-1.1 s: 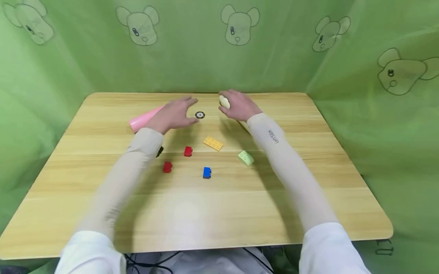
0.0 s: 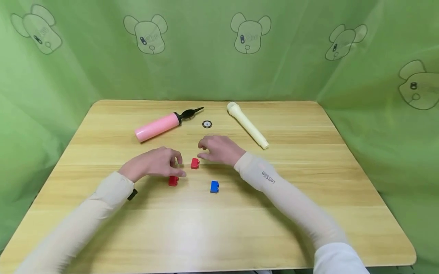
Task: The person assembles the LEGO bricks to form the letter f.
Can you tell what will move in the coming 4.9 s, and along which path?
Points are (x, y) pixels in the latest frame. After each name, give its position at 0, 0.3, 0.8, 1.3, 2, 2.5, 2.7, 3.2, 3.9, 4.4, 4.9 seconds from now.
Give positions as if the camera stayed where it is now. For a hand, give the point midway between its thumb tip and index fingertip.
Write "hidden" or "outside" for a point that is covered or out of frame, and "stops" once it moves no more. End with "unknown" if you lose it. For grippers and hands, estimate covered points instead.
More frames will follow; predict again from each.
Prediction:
red LEGO brick: (174, 180) (174, 178) (174, 175) (185, 157) (200, 153) (200, 150) (201, 150) (204, 149) stops
red LEGO brick: (195, 163) (194, 162) (194, 162) (201, 149) (204, 149) (204, 146) (203, 146) (205, 142) stops
left hand: (195, 170) (190, 179) (187, 179) (198, 160) (212, 155) (218, 152) (218, 150) (215, 148) stops
right hand: (210, 152) (204, 160) (205, 164) (212, 154) (212, 155) (213, 146) (212, 143) stops

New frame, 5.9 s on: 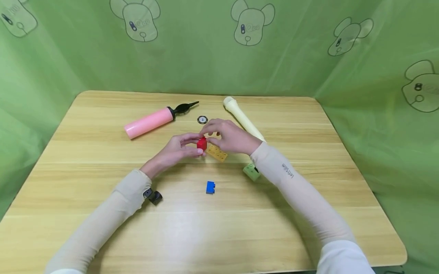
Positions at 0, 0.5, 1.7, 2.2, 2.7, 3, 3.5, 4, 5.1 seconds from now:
flat yellow LEGO plate: (217, 153) (212, 151) (212, 137) (211, 136) (209, 139) (210, 138) (209, 137) (207, 138) (203, 140)
right hand: (214, 139) (225, 153) (226, 139) (222, 137) (218, 140) (218, 140) (218, 140) (216, 141) (222, 136)

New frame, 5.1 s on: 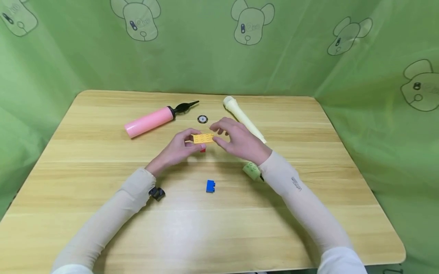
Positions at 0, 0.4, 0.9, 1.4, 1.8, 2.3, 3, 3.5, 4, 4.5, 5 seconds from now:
red LEGO brick: (203, 150) (202, 155) (200, 158) (200, 160) hidden hidden hidden hidden hidden hidden hidden
flat yellow LEGO plate: (204, 139) (203, 142) (202, 147) (202, 149) (203, 150) (201, 149) stops
blue LEGO brick: (211, 186) (211, 186) (210, 185) (209, 181) (209, 174) (206, 146) (203, 147) stops
left hand: (215, 141) (213, 145) (213, 149) (213, 151) stops
right hand: (222, 135) (221, 168) (220, 187) (220, 183) (218, 174) (215, 148) (210, 149) stops

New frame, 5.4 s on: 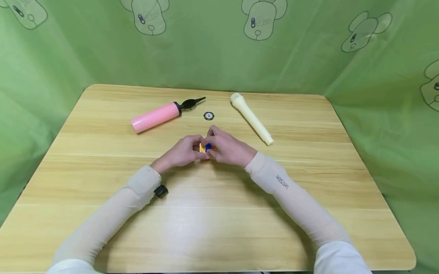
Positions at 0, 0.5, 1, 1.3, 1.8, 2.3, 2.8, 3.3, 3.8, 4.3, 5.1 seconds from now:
flat yellow LEGO plate: (204, 148) (204, 148) (212, 149) (213, 148) (212, 148) (213, 149) (208, 151) (205, 149) stops
light green LEGO brick: (258, 167) (258, 167) (258, 167) (258, 167) (258, 165) (246, 150) (218, 144) (214, 143) stops
right hand: (216, 150) (215, 148) (247, 141) (264, 161) (266, 167) (255, 151) (226, 145) (222, 146) stops

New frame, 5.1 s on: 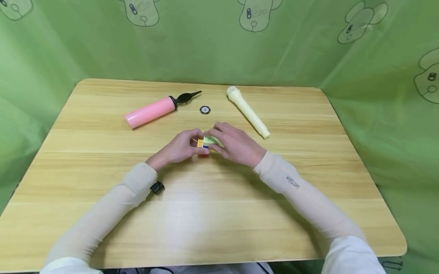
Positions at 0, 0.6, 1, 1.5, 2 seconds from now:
red LEGO brick: (204, 156) (207, 150) (205, 139) (206, 141) (206, 144)
red LEGO brick: hidden (207, 144) (205, 133) (206, 135) (206, 139)
flat yellow LEGO plate: (202, 144) (207, 139) (207, 127) (207, 130) (207, 135)
blue LEGO brick: (206, 147) (206, 135) (205, 122) (206, 125) (205, 130)
light green LEGO brick: (211, 142) (210, 127) (209, 115) (206, 119) (206, 124)
left hand: (219, 146) (219, 137) (216, 129) (216, 134) (216, 140)
right hand: (219, 141) (218, 125) (219, 115) (218, 117) (216, 124)

